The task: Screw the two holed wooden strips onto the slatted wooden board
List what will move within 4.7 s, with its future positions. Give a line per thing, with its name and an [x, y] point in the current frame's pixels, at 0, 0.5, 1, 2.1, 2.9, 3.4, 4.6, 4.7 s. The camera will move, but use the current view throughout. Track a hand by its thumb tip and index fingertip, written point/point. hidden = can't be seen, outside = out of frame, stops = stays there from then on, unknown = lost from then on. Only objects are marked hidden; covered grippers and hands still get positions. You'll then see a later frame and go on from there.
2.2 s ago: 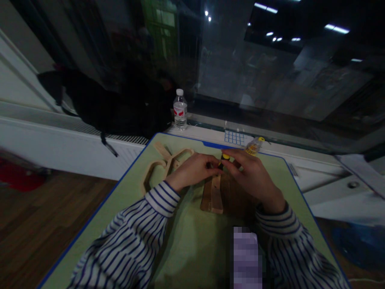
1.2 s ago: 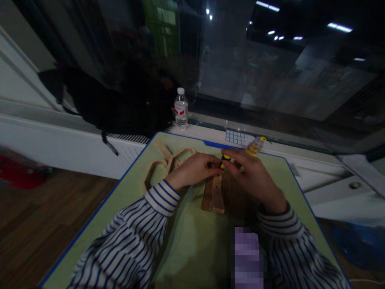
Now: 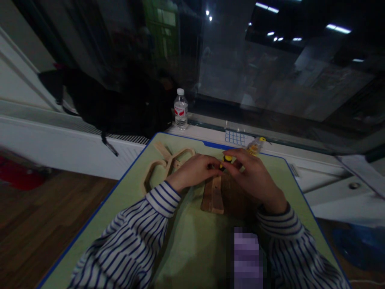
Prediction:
left hand: [222, 173]/[222, 171] [222, 174]/[224, 172] [222, 173]/[223, 172] [223, 174]/[221, 171] [222, 173]/[221, 172] [224, 175]/[221, 171] [214, 176]/[212, 175] [211, 186]/[211, 180]

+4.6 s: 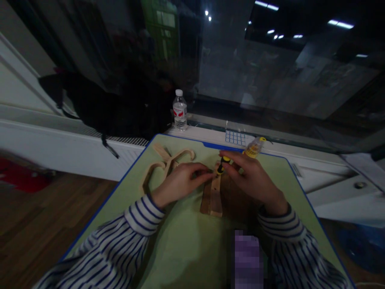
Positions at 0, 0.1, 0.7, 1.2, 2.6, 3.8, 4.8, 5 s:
left hand: [213, 177]/[211, 176] [209, 188]/[210, 182] [218, 227]/[221, 199] [217, 225]/[220, 201] stops
right hand: [225, 167]/[218, 153] [225, 167]/[217, 154] [224, 166]/[218, 154] [222, 167]/[220, 157] [223, 169]/[220, 158] [222, 168]/[223, 158] stops

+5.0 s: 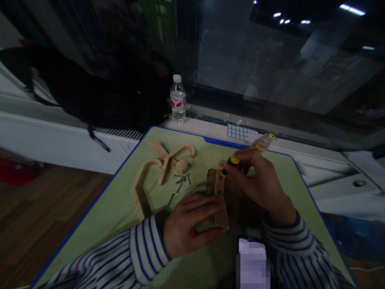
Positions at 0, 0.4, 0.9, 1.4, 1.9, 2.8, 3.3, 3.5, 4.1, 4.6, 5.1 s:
left hand: [222, 232]/[226, 207] [220, 237]/[225, 208] [228, 178]/[221, 168] [226, 173]/[225, 171] [228, 175]/[224, 172] [226, 175]/[229, 171] [216, 225]/[220, 201] [220, 232]/[224, 210] stops
right hand: [228, 171]/[234, 160] [229, 167]/[237, 158] [232, 169]/[225, 155] [227, 167]/[229, 158] [232, 170]/[224, 156] [229, 170]/[225, 156] [231, 169]/[227, 158] [232, 168]/[226, 157] [228, 172]/[227, 158] [233, 171]/[226, 159] [225, 170]/[229, 157]

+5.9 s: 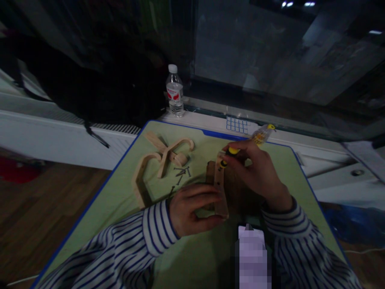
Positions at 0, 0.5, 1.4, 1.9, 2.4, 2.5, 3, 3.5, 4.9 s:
left hand: [220, 220]/[224, 200] [222, 221]/[225, 200] [229, 166]/[221, 158] [225, 163]/[228, 161] [225, 164]/[224, 160] stops

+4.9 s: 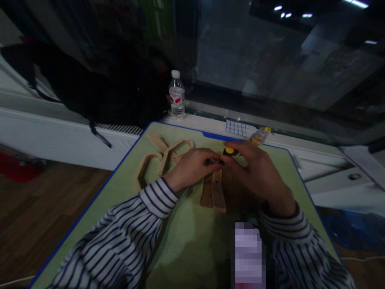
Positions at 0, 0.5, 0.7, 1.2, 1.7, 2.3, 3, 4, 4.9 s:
left hand: [223, 165]/[222, 162] [220, 166]/[225, 164] [223, 166]/[221, 164] [220, 166]/[226, 165] [222, 165]/[222, 163] [222, 166]/[220, 164] [221, 167]/[221, 164] [217, 214]/[220, 190] [216, 221]/[227, 194]

